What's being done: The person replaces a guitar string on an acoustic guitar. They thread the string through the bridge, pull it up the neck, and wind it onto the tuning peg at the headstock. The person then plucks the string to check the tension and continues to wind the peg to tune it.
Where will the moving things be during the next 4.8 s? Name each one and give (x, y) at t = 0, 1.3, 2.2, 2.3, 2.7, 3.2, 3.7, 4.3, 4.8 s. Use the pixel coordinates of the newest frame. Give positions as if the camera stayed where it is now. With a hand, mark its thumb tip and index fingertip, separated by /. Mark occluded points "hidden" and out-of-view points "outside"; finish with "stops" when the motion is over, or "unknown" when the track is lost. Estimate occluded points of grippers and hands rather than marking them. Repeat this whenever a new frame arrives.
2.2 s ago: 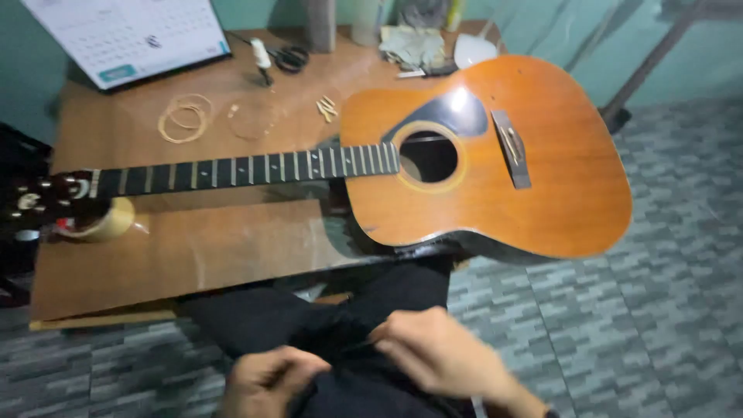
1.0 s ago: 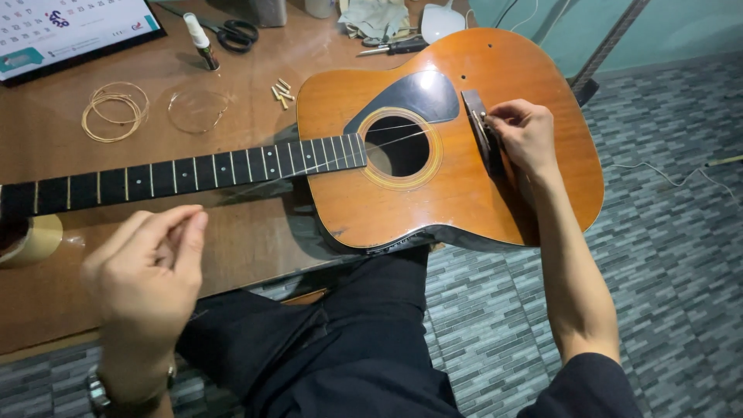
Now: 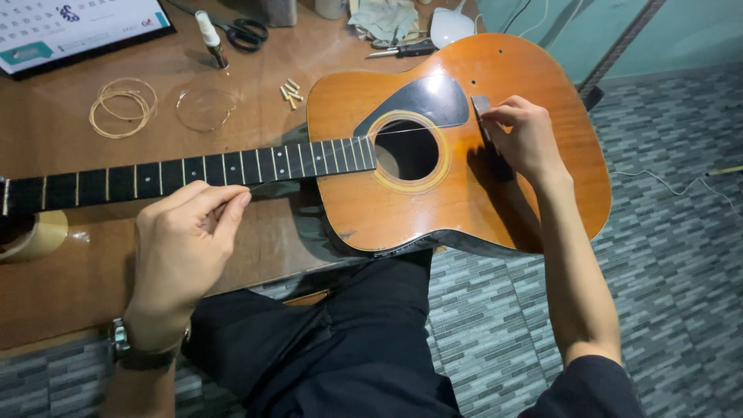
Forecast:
thin steel guitar string: (348, 164) (340, 163) (375, 157) (372, 159) (357, 152) (331, 155) (277, 163) (175, 235) outside
left hand: (244, 194)/(247, 192) (265, 205)/(270, 198) (247, 199)/(252, 198) (246, 202)/(249, 201) (213, 197)/(216, 204) (149, 187)/(143, 185) (30, 203)/(30, 208) outside outside
right hand: (485, 120)/(482, 120) (385, 19)/(368, 29) (505, 126)/(502, 114) (503, 128)/(501, 119) (502, 132)/(497, 127) (505, 132)/(497, 132) (505, 129)/(516, 131) (62, 274)/(37, 269) outside

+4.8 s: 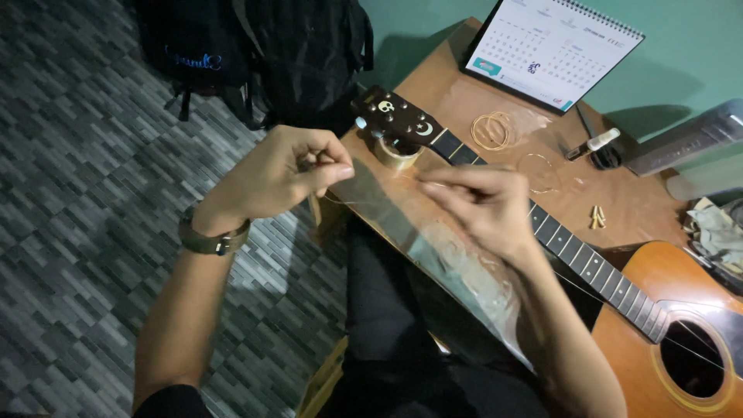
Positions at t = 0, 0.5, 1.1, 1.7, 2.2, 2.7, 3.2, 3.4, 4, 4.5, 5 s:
thin steel guitar string: (401, 176) (476, 192) (458, 199) (503, 184) (477, 166) (421, 98) (418, 92) (416, 97) (418, 105) stops
left hand: (349, 167)/(354, 176) (467, 205)/(464, 203) (409, 188)/(411, 192) (455, 84)/(445, 90) (428, 103)/(425, 112) (413, 95)/(413, 101) (415, 86)/(413, 93) (418, 91)/(412, 100) (396, 103)/(403, 101) stops
right hand: (423, 189)/(419, 181) (461, 195)/(447, 169) (491, 211)/(527, 244) (459, 81)/(461, 99) (436, 116)/(434, 108) (419, 100)/(414, 96) (416, 98)/(416, 96) (418, 105)/(418, 104) (423, 102)/(424, 107) (417, 100)/(428, 104) (414, 103)/(432, 103)

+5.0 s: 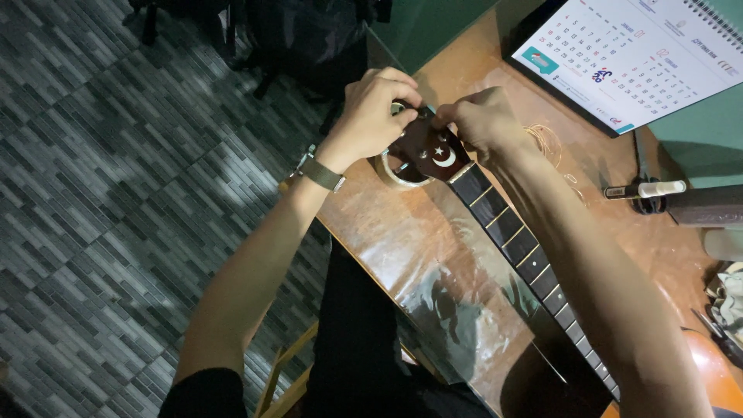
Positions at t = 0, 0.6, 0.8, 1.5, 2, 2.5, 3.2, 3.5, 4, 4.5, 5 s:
thin steel guitar string: (433, 122) (431, 114) (422, 115) (432, 123) (422, 112) (413, 106) (392, 107) (371, 109) (362, 114) (365, 112) (364, 108)
left hand: (415, 115)/(419, 110) (402, 59)/(398, 63) (420, 58)/(416, 65) (378, 71)/(390, 83) (349, 5)/(350, 9) outside (297, 45)/(296, 52) (294, 53)/(289, 57) (291, 65)/(289, 65) (290, 62)/(291, 60) (289, 58)/(287, 55)
right hand: (436, 120)/(461, 131) (445, 132)/(455, 133) (484, 126)/(493, 95) (473, 173)/(474, 178) (482, 196)/(474, 183) (498, 199)/(488, 178) (480, 175)/(474, 159) (442, 104)/(435, 107) (428, 116)/(421, 105) (427, 104)/(425, 103) (431, 112)/(426, 109)

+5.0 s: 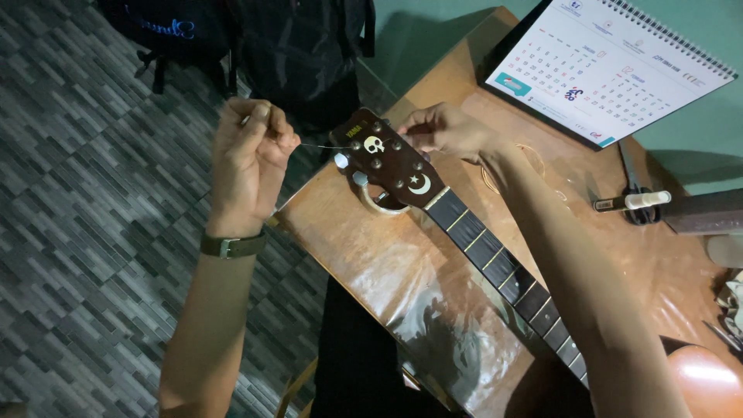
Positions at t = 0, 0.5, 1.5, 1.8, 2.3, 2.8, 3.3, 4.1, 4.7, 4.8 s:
thin steel guitar string: (337, 147) (336, 145) (347, 128) (370, 152) (379, 153) (368, 173) (361, 180) (359, 181) (345, 188) (345, 189)
left hand: (262, 110)/(260, 107) (259, 107)/(259, 108) (291, 109)/(297, 116) (334, 161)/(346, 159) (331, 160)/(340, 155) (319, 214)/(326, 213) (304, 229)/(302, 233) (305, 230)/(301, 237) (274, 223)/(274, 230) (276, 222)/(276, 229)
right hand: (407, 143)/(403, 140) (403, 136)/(399, 134) (401, 137)/(412, 144) (409, 144)/(399, 146) (410, 146)/(395, 133) (402, 137)/(407, 142) (412, 151)/(400, 139) (408, 151)/(403, 144) (401, 122)/(406, 137) (399, 139)/(411, 149)

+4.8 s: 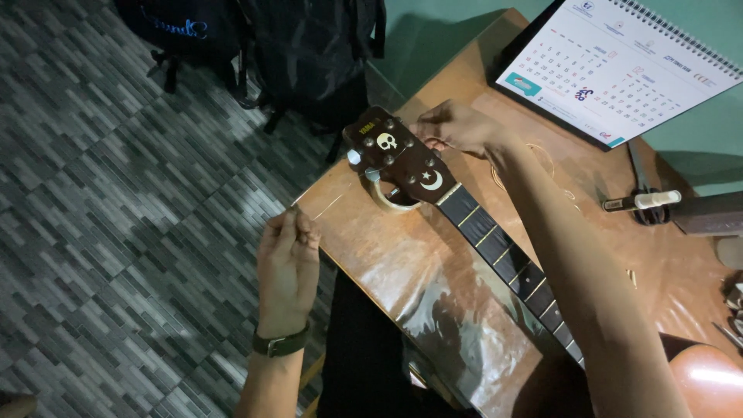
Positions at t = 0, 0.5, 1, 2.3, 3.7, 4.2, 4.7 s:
thin steel guitar string: (358, 183) (354, 173) (347, 163) (351, 168) stops
left hand: (290, 215)/(290, 221) (271, 198)/(269, 200) (261, 177)/(257, 180) (262, 185)/(261, 186) (269, 200)/(266, 204) stops
right hand: (410, 136)/(421, 146) (420, 145)/(413, 138) (416, 141)/(408, 129) (411, 138)/(408, 131) (422, 146)/(411, 134) stops

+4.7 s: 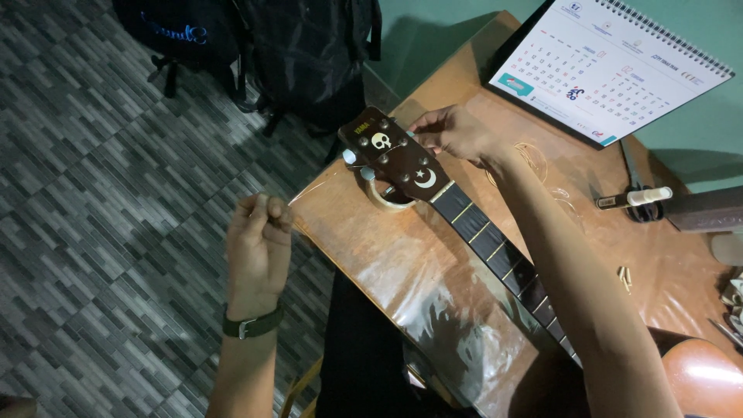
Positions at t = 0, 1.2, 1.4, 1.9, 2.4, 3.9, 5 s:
thin steel guitar string: (346, 171) (404, 141) (405, 144) (407, 147) (408, 147) (346, 138) (358, 155)
left hand: (262, 198)/(259, 198) (393, 146)/(394, 139) (394, 153)/(395, 147) (405, 155)/(403, 151) (399, 157)/(390, 142) (271, 118)/(275, 113) (307, 164)/(289, 189)
right hand: (413, 143)/(408, 137) (412, 126)/(415, 128) (412, 133)/(413, 132) (415, 144)/(415, 142) (417, 149)/(415, 142) (413, 139)/(408, 137) (421, 148)/(414, 149)

